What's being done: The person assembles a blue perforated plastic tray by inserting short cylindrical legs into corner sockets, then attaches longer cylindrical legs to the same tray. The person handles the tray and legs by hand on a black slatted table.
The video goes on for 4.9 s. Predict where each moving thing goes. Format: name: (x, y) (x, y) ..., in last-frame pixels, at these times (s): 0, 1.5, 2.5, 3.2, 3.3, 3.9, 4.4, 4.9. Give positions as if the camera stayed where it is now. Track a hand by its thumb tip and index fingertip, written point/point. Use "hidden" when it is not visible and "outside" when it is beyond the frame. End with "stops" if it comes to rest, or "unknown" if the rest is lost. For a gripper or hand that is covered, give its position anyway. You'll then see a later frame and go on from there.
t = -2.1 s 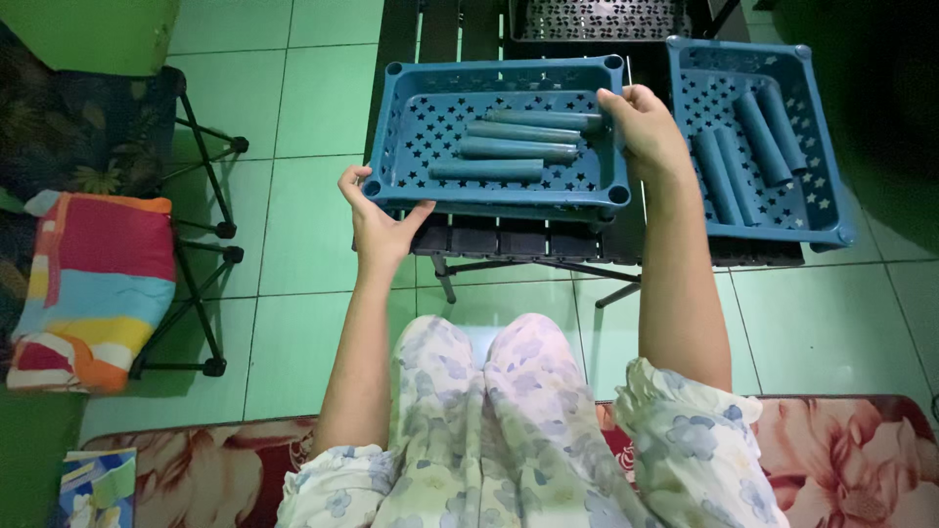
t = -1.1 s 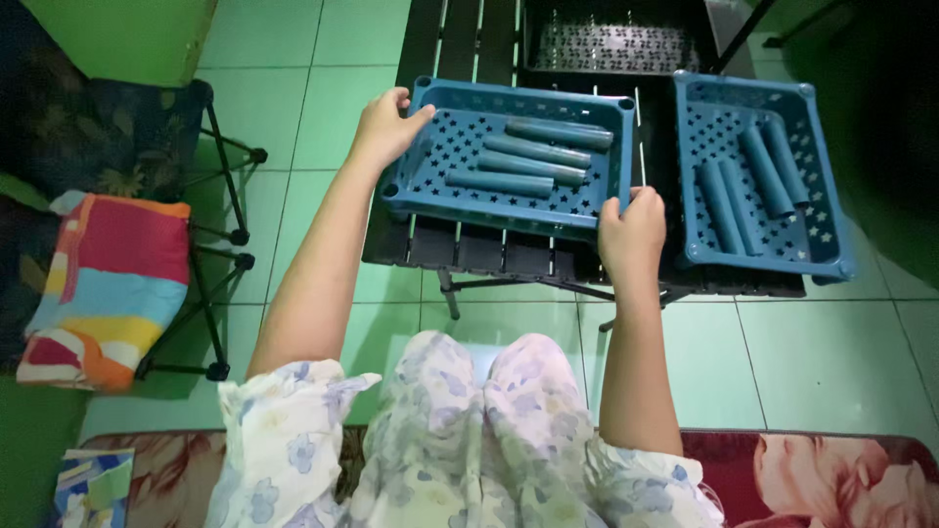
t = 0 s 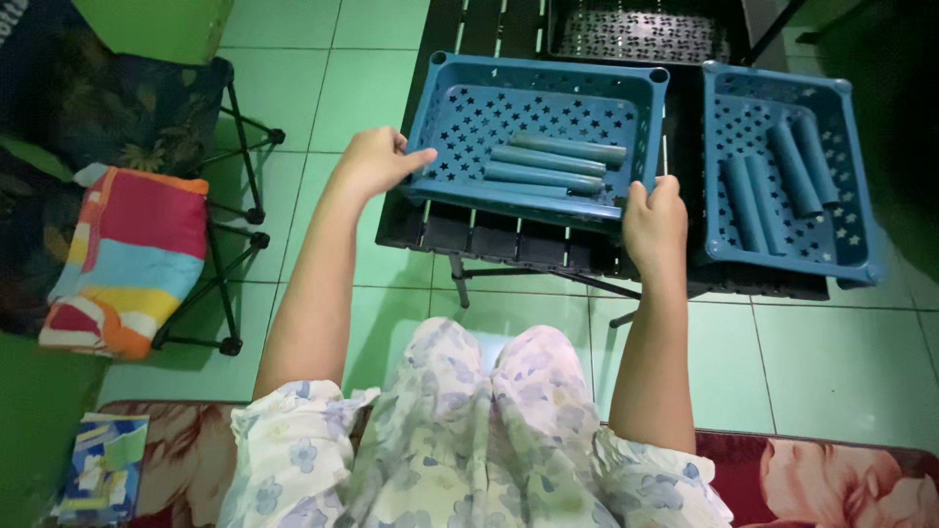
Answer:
blue perforated plastic tray: (531, 142) (806, 144) (789, 128) (775, 169) stops
blue perforated plastic tray: (514, 214) (487, 163) (490, 161) (491, 165) (495, 168) (481, 172) (472, 177) (470, 178)
left hand: (428, 157)/(401, 158) (385, 199)/(362, 178) (390, 199)/(371, 180) (392, 196)/(373, 178) (399, 199)/(377, 180) (408, 208)/(376, 182) (401, 214)/(368, 191) (414, 231)/(370, 191)
right hand: (639, 183)/(649, 186) (821, 238)/(802, 251) (755, 206)/(733, 228) (758, 235)/(758, 252) (774, 252)/(804, 270) (458, 218)/(471, 168) (451, 213)/(447, 168) (477, 202)/(472, 163)

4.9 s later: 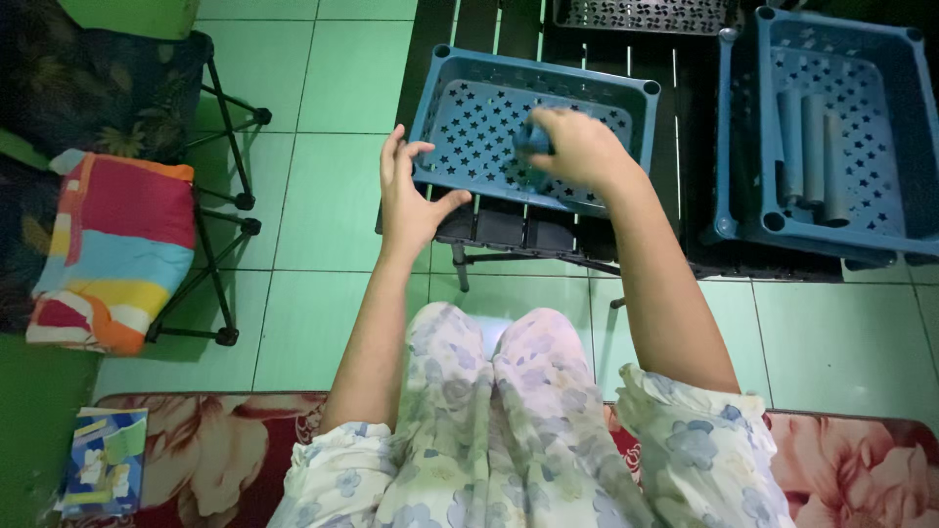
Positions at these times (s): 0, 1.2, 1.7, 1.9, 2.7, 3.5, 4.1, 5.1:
blue perforated plastic tray: (534, 133) (613, 71) (588, 102) (580, 112) (590, 106) stops
short blue cylindrical leg: hidden hidden hidden hidden hidden (733, 136) (733, 186) (681, 196)
left hand: (469, 192)/(427, 150) (456, 34)/(422, 34) (494, 26)/(471, 49) (499, 54)/(460, 66) (576, 162)/(549, 110) (584, 153)/(555, 99) (633, 247)/(628, 179) (640, 245)/(633, 176)
right hand: (534, 162)/(530, 121) (687, 178)/(705, 138) (670, 171)/(685, 157) (657, 179)/(673, 168) (662, 144)/(686, 121) (691, 152)/(715, 116) (716, 189)/(733, 169) (657, 208)/(685, 190)

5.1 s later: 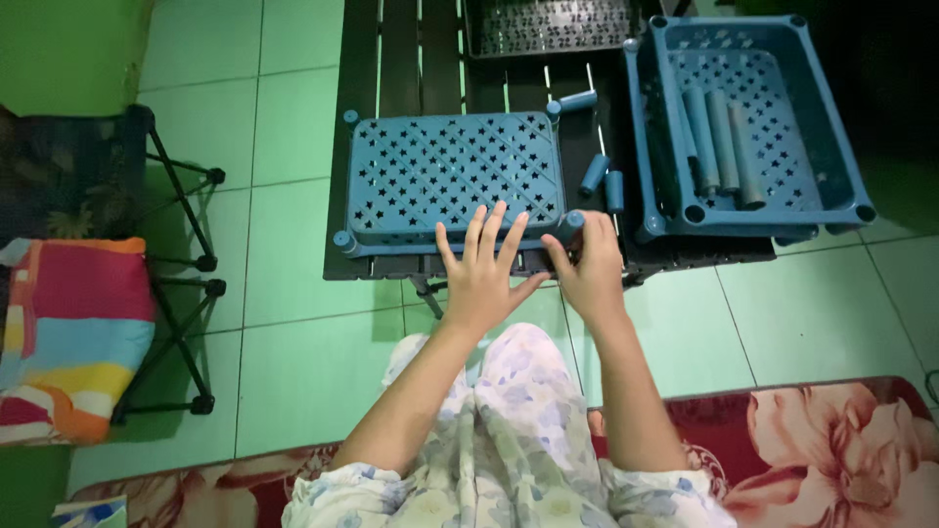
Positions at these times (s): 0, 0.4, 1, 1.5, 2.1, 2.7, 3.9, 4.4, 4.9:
blue perforated plastic tray: (455, 179) (455, 179) (455, 179) (446, 181) (425, 175) (413, 184) (453, 224) (475, 206) (473, 193)
short blue cylindrical leg: (569, 224) (569, 230) (567, 227) (567, 232) (470, 261) (381, 270) (371, 287) (406, 272) (400, 266)
short blue cylindrical leg: (615, 191) (615, 191) (615, 191) (615, 191) (615, 191) (615, 191) (566, 253) (573, 264) (544, 275)
left hand: (545, 276)/(520, 217) (546, 280)/(520, 221) (544, 275)/(519, 217) (541, 279)/(517, 221) (480, 288)/(456, 254) (392, 278)/(370, 260) (382, 297)/(368, 276) (430, 290)/(406, 256) (422, 273)/(403, 258)
right hand: (551, 239)/(571, 219) (556, 243)/(565, 228) (551, 235)/(572, 217) (557, 241)/(566, 224) (462, 271)/(478, 258) (572, 254)/(583, 231) (569, 256)/(573, 239) (574, 265)/(578, 239) (542, 279)/(542, 260)

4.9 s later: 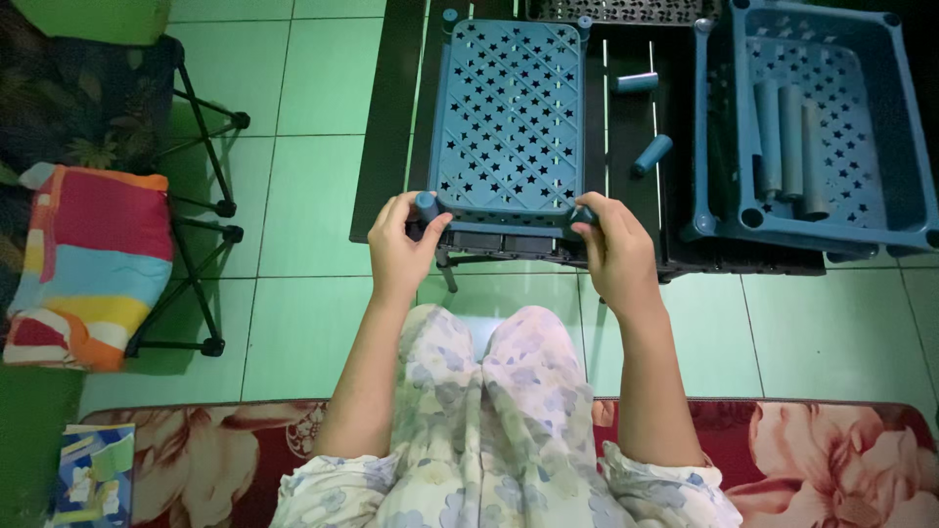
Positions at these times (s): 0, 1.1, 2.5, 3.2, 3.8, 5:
blue perforated plastic tray: (512, 122) (503, 120) (458, 107) (461, 134) (476, 138) (492, 114)
short blue cylindrical leg: (425, 205) (418, 206) (347, 162) (324, 99) (375, 36) (375, 36)
short blue cylindrical leg: (581, 216) (581, 212) (492, 208) (371, 224) (364, 178) (364, 178)
short blue cylindrical leg: (651, 154) (651, 154) (651, 154) (648, 134) (627, 149) (623, 165)
left hand: (448, 214)/(428, 197) (440, 217)/(421, 198) (479, 241)/(388, 192) (399, 225)/(386, 194) (404, 199)/(337, 164) (523, 182)/(522, 146)
right hand: (579, 221)/(582, 199) (568, 225)/(578, 208) (471, 222)/(501, 211) (633, 165)/(640, 132) (617, 156)/(625, 127) (599, 177)/(615, 163)

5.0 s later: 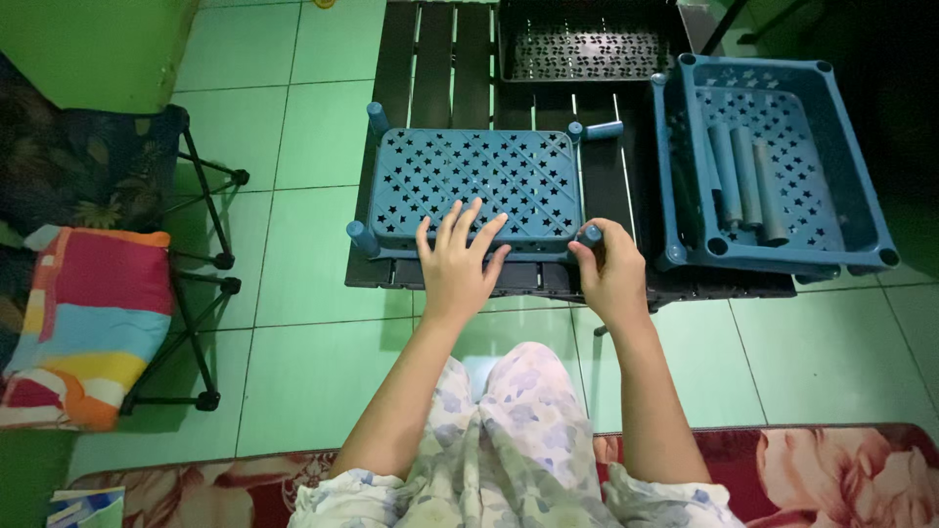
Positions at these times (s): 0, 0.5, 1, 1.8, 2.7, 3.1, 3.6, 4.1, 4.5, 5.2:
blue perforated plastic tray: (474, 188) (471, 189) (477, 186) (473, 189) (456, 164) (458, 163) (460, 168) (460, 169) (459, 166) (424, 179)
short blue cylindrical leg: (377, 117) (377, 117) (429, 94) (442, 80) (489, 63) (491, 65) (491, 65) (491, 65) (489, 62) (460, 132)
short blue cylindrical leg: (361, 238) (361, 238) (355, 181) (354, 161) (370, 94) (372, 96) (372, 96) (372, 96) (368, 94) (333, 83)
short blue cylindrical leg: (590, 236) (586, 238) (533, 286) (522, 280) (414, 266) (414, 266) (418, 265) (411, 274) (407, 270) (402, 306)
short blue cylindrical leg: (603, 131) (603, 131) (603, 131) (590, 143) (565, 215) (555, 225) (556, 227) (556, 229) (554, 228) (504, 308)
left hand: (505, 246)/(502, 215) (502, 247)/(499, 216) (481, 260)/(493, 218) (508, 275)/(487, 229) (437, 244)/(421, 240) (439, 245)/(422, 240) (440, 244)/(423, 239) (436, 251)/(418, 246) (436, 246)/(417, 240) (426, 268)/(398, 244)
right hand: (575, 242)/(588, 229) (573, 251)/(583, 239) (538, 276)/(546, 269) (597, 159)/(593, 136) (561, 224)/(563, 198) (554, 230)/(556, 209) (538, 234)/(558, 211) (539, 232)/(550, 218) (540, 234)/(550, 218) (497, 286)/(510, 274)

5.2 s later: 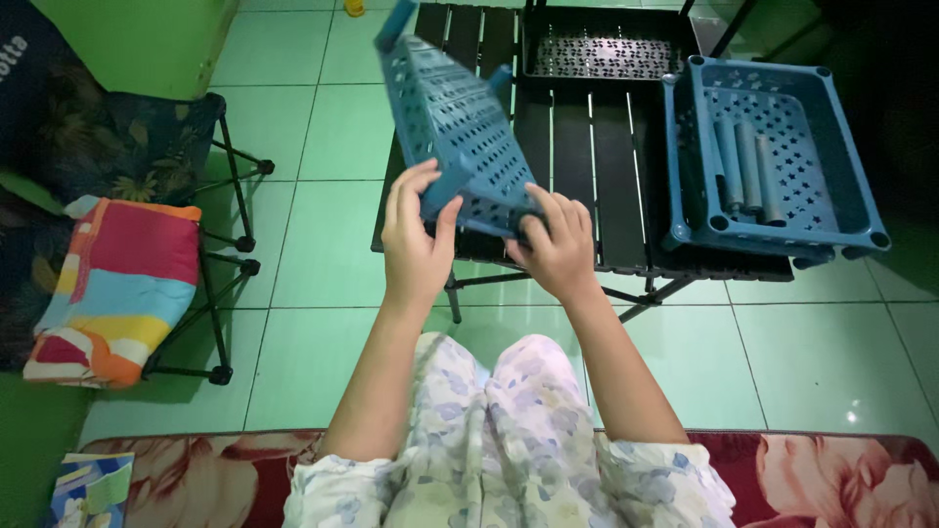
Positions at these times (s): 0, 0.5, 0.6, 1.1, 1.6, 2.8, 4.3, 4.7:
blue perforated plastic tray: (458, 132) (559, 75) (555, 85) (544, 133) (534, 130) (534, 130) (508, 136) (517, 134)
left hand: (457, 198)/(435, 172) (439, 164)/(377, 128) (429, 172)/(375, 135) (451, 201)/(437, 150) (443, 133)/(427, 96) (467, 124)/(447, 81) (436, 198)/(404, 155) (440, 196)/(412, 147)
right hand: (515, 234)/(529, 219) (690, 126)/(681, 146) (695, 129)/(686, 143) (655, 147)/(647, 163) (626, 133)/(651, 119) (596, 121)/(633, 76) (753, 119)/(766, 102) (752, 138)/(774, 116)

